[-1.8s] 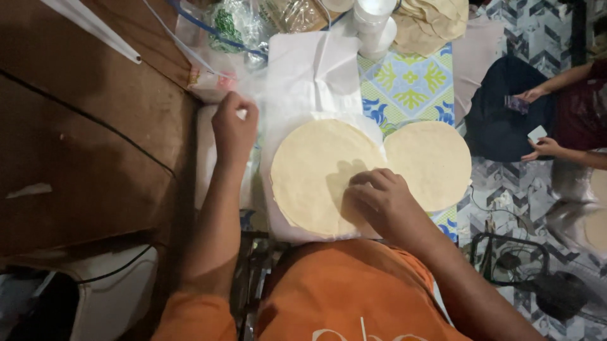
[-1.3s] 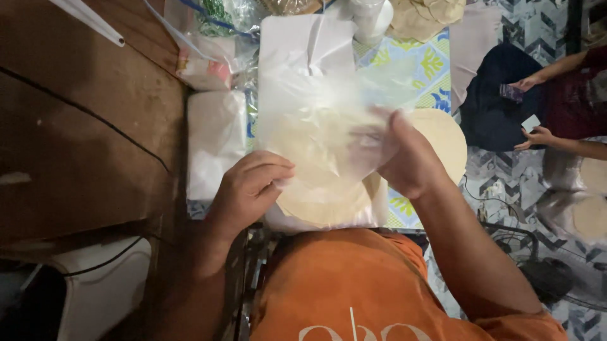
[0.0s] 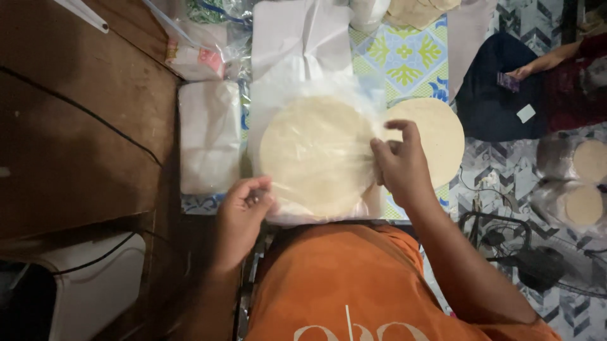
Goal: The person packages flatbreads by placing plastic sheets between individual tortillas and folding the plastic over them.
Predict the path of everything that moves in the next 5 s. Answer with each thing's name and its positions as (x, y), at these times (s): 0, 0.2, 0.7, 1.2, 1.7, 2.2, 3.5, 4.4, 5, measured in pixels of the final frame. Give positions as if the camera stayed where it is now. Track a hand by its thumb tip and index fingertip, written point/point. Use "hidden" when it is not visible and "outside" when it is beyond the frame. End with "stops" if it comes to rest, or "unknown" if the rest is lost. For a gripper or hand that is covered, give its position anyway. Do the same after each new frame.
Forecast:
brown-spotted tortilla: (427, 140) (427, 140) (427, 140) (427, 140) (434, 129) (434, 129) (318, 154) (323, 153) (323, 153)
pale round tortilla: hidden hidden hidden hidden hidden (427, 134) (427, 134) (427, 134) (439, 129)
left hand: (278, 198)/(273, 184) (275, 199)/(268, 177) (274, 204)/(265, 180) (293, 158)/(289, 134) (360, 167)/(346, 119) (361, 165)/(346, 118) (271, 160)/(266, 142) (276, 89)/(271, 80) (280, 91)/(271, 84)
right hand: (377, 140)/(387, 127) (375, 148)/(394, 118) (370, 158)/(376, 133) (408, 157)/(412, 148) (378, 161)/(385, 157) (432, 135)/(460, 123) (366, 158)/(373, 130) (388, 164)/(395, 160) (418, 146)/(420, 147)

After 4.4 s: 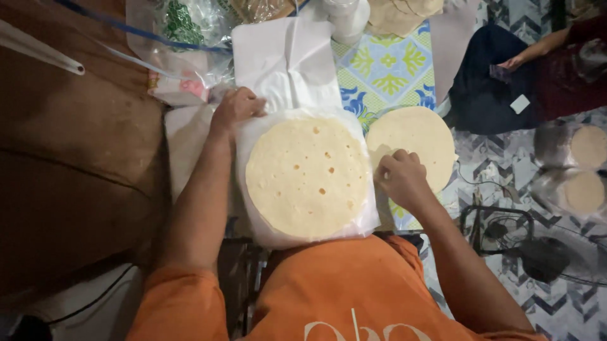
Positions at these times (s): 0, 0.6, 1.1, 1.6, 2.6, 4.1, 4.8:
clear plastic sheet: hidden hidden hidden (272, 60) (316, 125) (379, 71) (312, 170)
pale round tortilla: (411, 147) (418, 151) (419, 149) (423, 153) stops
left hand: (264, 113)/(258, 104) (269, 113)/(260, 107) (259, 113)/(252, 111) (248, 56)/(252, 46) (305, 106)/(303, 110) (302, 115)/(325, 113) (259, 205)/(240, 194)
right hand: (379, 180)/(385, 175) (407, 161)/(409, 161) (438, 143)/(442, 147) (432, 158)/(439, 150) (322, 136)/(351, 138) (428, 92)/(410, 85) (372, 177)/(380, 158)

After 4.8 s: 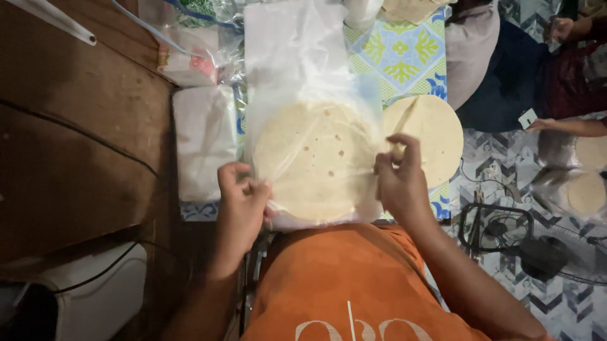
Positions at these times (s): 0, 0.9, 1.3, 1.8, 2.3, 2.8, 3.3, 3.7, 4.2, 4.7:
pale round tortilla: (425, 137) (423, 131) (467, 138) (394, 159) (315, 158) stops
clear plastic sheet: hidden hidden hidden hidden hidden (300, 49) (363, 121) (306, 118) (317, 155) (314, 152)
left hand: (265, 182)/(246, 171) (340, 157)/(328, 124) (349, 172)/(336, 128) (259, 146)/(268, 125) (275, 168)/(260, 144) (357, 168)/(344, 129) (329, 151)/(250, 81) (259, 115)/(271, 115) (260, 147)/(258, 150) (257, 147)/(247, 150)
right hand: (381, 158)/(390, 139) (388, 142)/(411, 138) (504, 143)/(504, 157) (447, 151)/(449, 101) (360, 152)/(367, 130) (336, 80)/(331, 65) (400, 3)/(394, 24) (400, 28)/(359, 63) (363, 130)/(380, 107) (366, 136)/(356, 115)

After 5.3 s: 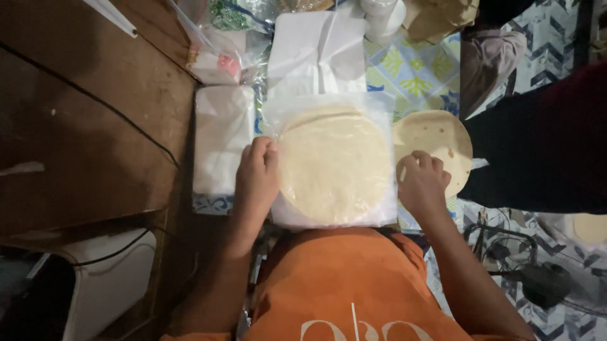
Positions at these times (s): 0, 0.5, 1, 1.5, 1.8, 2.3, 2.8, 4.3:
brown-spotted tortilla: (433, 152) (438, 149) (438, 152) (437, 152) (437, 157) (491, 127) (467, 139) (332, 163)
left hand: (275, 149)/(271, 146) (367, 175)/(358, 139) (369, 178)/(362, 141) (369, 178)/(363, 141) (370, 178)/(362, 141) (368, 178)/(362, 139) (311, 146)/(311, 130) (347, 167)/(340, 134)
right hand: (398, 178)/(404, 172) (399, 175)/(400, 170) (425, 163)/(432, 154) (419, 180)/(420, 173) (441, 138)/(438, 131) (551, 103)/(550, 104) (602, 108)/(605, 83) (341, 59)/(341, 53)

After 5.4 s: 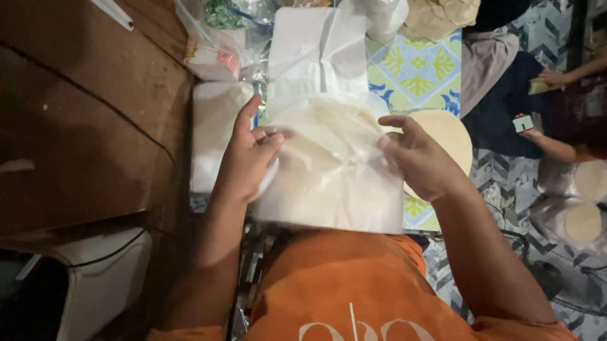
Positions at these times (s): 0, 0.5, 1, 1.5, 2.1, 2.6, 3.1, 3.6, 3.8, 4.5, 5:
clear plastic sheet: (330, 166) (332, 159) (330, 159) (317, 160) (326, 156) (333, 158) stops
clear plastic sheet: hidden hidden hidden (339, 141) (449, 195) (424, 211) (423, 213) (425, 209) (439, 202) (549, 204) (413, 216)
pale round tortilla: (436, 147) (436, 147) (436, 147) (436, 147) (436, 147) (436, 147) (436, 147) (434, 148) (437, 147) (515, 122) (306, 165)
left hand: (278, 140)/(254, 100) (275, 144)/(262, 111) (267, 137)/(252, 117) (265, 136)/(254, 119) (265, 141)/(251, 117) (368, 186)/(359, 142) (371, 195)/(358, 143) (360, 181)/(356, 148) (356, 180)/(352, 159) (349, 174)/(350, 159) (269, 158)/(303, 136)
right hand: (382, 140)/(384, 122) (384, 140)/(385, 132) (378, 143)/(398, 120) (353, 164)/(359, 133) (466, 150)/(465, 175) (407, 175)/(407, 163) (407, 171)/(406, 169) (411, 164)/(419, 159) (437, 151)/(442, 157) (599, 105)/(595, 86) (405, 145)/(398, 126)

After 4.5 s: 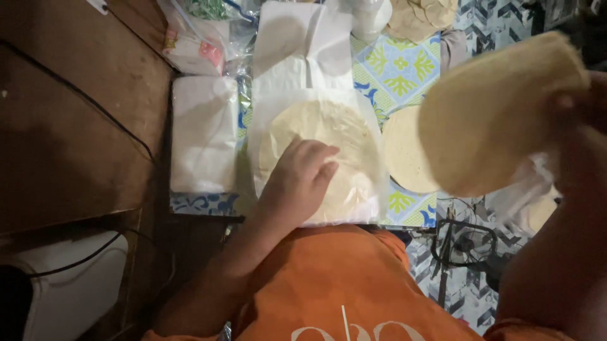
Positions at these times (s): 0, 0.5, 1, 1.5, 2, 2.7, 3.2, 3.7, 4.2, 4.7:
clear plastic sheet: (520, 194) (396, 210) (375, 202) (312, 216) (312, 223) (309, 224) (336, 210) (313, 228) (358, 209) (350, 200)
pale round tortilla: (493, 116) (306, 157) (297, 155) (301, 139) (297, 142) (297, 143) (303, 140) (304, 147) (309, 146) (304, 142)
left hand: (334, 169)/(335, 154) (253, 153)/(287, 131) (250, 156)/(256, 141) (292, 184)/(288, 162) (282, 180)/(275, 157) (282, 182)/(271, 160) (263, 181)/(255, 172) (268, 173)/(262, 144) (301, 187)/(273, 148) (290, 183)/(279, 134)
right hand: (563, 101)/(559, 84) (388, 140)/(380, 122) (354, 152)/(365, 131) (294, 171)/(294, 168) (289, 192)/(290, 177) (282, 208)/(290, 191) (318, 163)/(323, 153) (293, 185)/(285, 177) (337, 163)/(326, 149) (317, 156)/(326, 158)

